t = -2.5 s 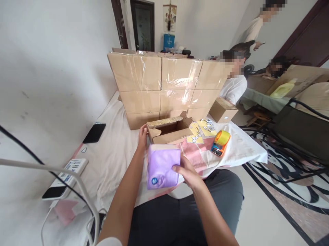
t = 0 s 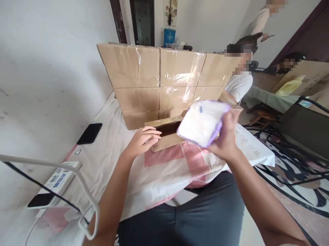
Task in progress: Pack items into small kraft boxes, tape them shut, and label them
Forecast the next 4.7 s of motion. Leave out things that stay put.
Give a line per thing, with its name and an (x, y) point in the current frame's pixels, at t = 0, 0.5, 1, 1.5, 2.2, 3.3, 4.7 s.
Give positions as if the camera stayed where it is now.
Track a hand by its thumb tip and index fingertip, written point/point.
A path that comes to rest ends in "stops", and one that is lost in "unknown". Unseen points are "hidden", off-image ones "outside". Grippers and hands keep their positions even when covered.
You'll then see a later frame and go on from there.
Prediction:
long kraft box: (169, 134) (162, 134) (166, 136) (162, 131) (161, 130) (164, 130) (164, 133)
purple tissue pack: (203, 124) (170, 132) (168, 122) (155, 122) (156, 130) (165, 130) (165, 130)
left hand: (156, 138)/(161, 139) (157, 127)/(157, 133) (154, 136)/(154, 135) (146, 132)/(140, 131) (144, 132)/(140, 129) (146, 131)/(139, 117) (148, 129)/(152, 121)
right hand: (191, 143)/(221, 114) (177, 141)/(163, 130) (171, 130)/(161, 113) (161, 129)/(148, 120) (161, 134)/(151, 130) (188, 130)/(180, 123) (189, 129)/(181, 122)

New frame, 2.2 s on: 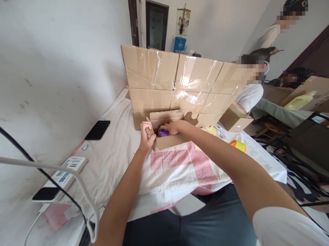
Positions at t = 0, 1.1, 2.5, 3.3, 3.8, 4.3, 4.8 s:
long kraft box: (171, 133) (174, 133) (175, 137) (174, 135) (175, 136) (175, 138) (176, 138)
purple tissue pack: (164, 132) (175, 134) stops
left hand: (154, 133)/(150, 130) (156, 132)/(150, 118) (158, 131)/(162, 123) (158, 130)/(163, 125) (157, 132)/(162, 125) (158, 135)/(163, 131) (159, 136)/(165, 127)
right hand: (170, 137)/(159, 132) (198, 135)/(189, 127) (199, 135)/(190, 126) (200, 134)/(189, 127) (200, 134)/(190, 127) (202, 135)/(191, 131) (204, 138)/(192, 134)

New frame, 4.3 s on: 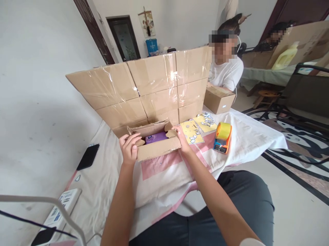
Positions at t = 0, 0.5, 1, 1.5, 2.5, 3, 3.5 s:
left hand: (135, 146)/(143, 138) (135, 146)/(142, 135) (129, 141)/(142, 132) (127, 142)/(138, 141) (135, 141)/(136, 134) (141, 142)/(144, 143) (143, 143)/(146, 140)
right hand: (179, 131)/(171, 129) (180, 134)/(171, 132) (178, 132)/(169, 130) (176, 133)/(170, 126) (173, 134)/(170, 131) (191, 127)/(192, 123) (215, 134)/(216, 134)

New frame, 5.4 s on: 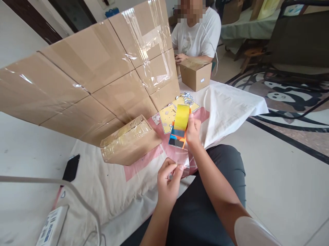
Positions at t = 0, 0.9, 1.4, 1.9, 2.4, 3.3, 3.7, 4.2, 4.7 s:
long kraft box: (131, 141) (131, 141) (131, 141) (131, 141) (131, 141) (131, 141) (131, 141) (128, 136) (124, 138)
orange and blue tape dispenser: (180, 126) (177, 142) (165, 168) (196, 120) (188, 119) stops
strip of clear tape: (180, 157) (183, 174) (153, 172) (128, 171) (138, 167) (144, 173) (129, 137) (126, 129) (123, 130)
left hand: (179, 162)/(184, 169) (175, 171)/(178, 179) (167, 186)/(167, 196) (114, 174)/(119, 172) (126, 170)/(124, 167) (140, 173)/(141, 170) (135, 174)/(138, 166) (143, 174)/(143, 164) (132, 140)/(135, 131)
right hand: (188, 114)/(189, 130) (194, 119)/(180, 133) (172, 136)/(165, 156) (213, 104)/(198, 112) (194, 111)/(197, 111) (125, 152)/(126, 156) (128, 124)/(130, 125) (130, 125)/(130, 111) (127, 120)/(136, 121)

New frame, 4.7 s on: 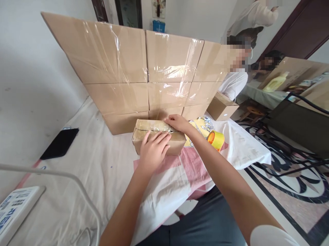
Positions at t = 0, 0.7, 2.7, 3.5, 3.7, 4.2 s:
small white label sticker: hidden hidden (187, 146) (184, 145) (182, 144) (179, 145)
right hand: (163, 120)/(171, 124) (193, 143)/(188, 142) (189, 147)/(184, 138) (184, 145)/(183, 138) (182, 145)/(184, 147) (180, 160)/(178, 142)

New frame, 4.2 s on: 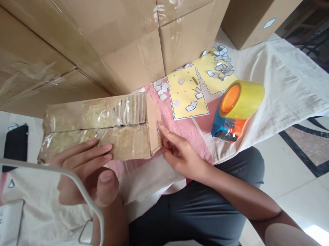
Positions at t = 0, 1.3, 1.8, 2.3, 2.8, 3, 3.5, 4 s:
long kraft box: (100, 128) (101, 131) (286, 207) (290, 73) (291, 13) (291, 13) hidden hidden
pink packet: hidden hidden hidden hidden hidden (4, 76) (4, 76) (16, 64)
right hand: (164, 151)/(155, 125) (151, 155)/(162, 109) unknown

